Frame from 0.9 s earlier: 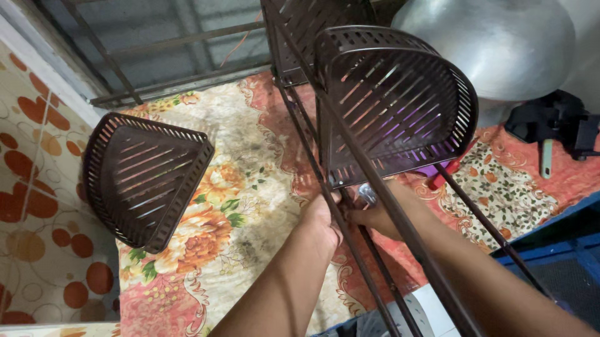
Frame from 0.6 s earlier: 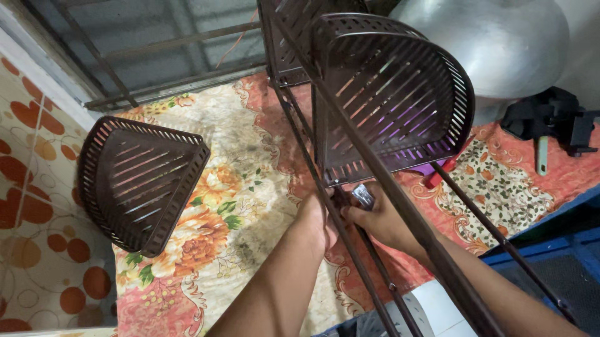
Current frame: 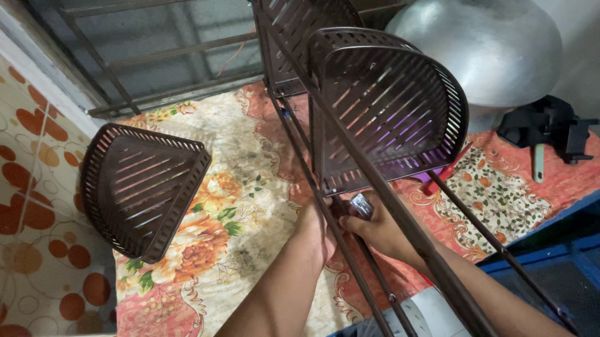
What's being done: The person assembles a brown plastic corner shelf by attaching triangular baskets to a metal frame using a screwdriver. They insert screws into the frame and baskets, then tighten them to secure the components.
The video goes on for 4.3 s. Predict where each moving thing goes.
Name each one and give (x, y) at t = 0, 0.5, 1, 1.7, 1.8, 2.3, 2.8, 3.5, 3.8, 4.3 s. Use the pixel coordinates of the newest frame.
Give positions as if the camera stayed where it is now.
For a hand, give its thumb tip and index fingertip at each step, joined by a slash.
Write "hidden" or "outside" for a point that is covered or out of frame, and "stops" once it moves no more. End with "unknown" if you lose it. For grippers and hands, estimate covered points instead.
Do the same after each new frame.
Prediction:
brown corner shelf frame with attached baskets: (367, 145) (368, 144) (367, 143) (356, 146) (356, 146) (361, 149) (362, 149) (361, 152) stops
small clear packet of screws: (361, 206) (364, 205) (364, 206) (369, 204) (369, 204) (371, 206) (373, 207) (363, 210) (374, 209) (374, 208)
left hand: (331, 194)/(341, 193) (332, 198)/(338, 197) (334, 197)/(340, 193) (328, 195)/(341, 195) (327, 196)/(339, 194) (334, 204)/(338, 199) (332, 199)/(342, 198) (335, 208)/(340, 203) (336, 204)/(345, 205) (337, 216)/(336, 206)
right hand: (343, 221)/(355, 214) (344, 221)/(360, 219) (347, 224)/(360, 210) (353, 226)/(357, 217) (355, 226)/(362, 219) (355, 225)/(363, 225) (358, 227)/(361, 221) (354, 228)/(365, 226) stops

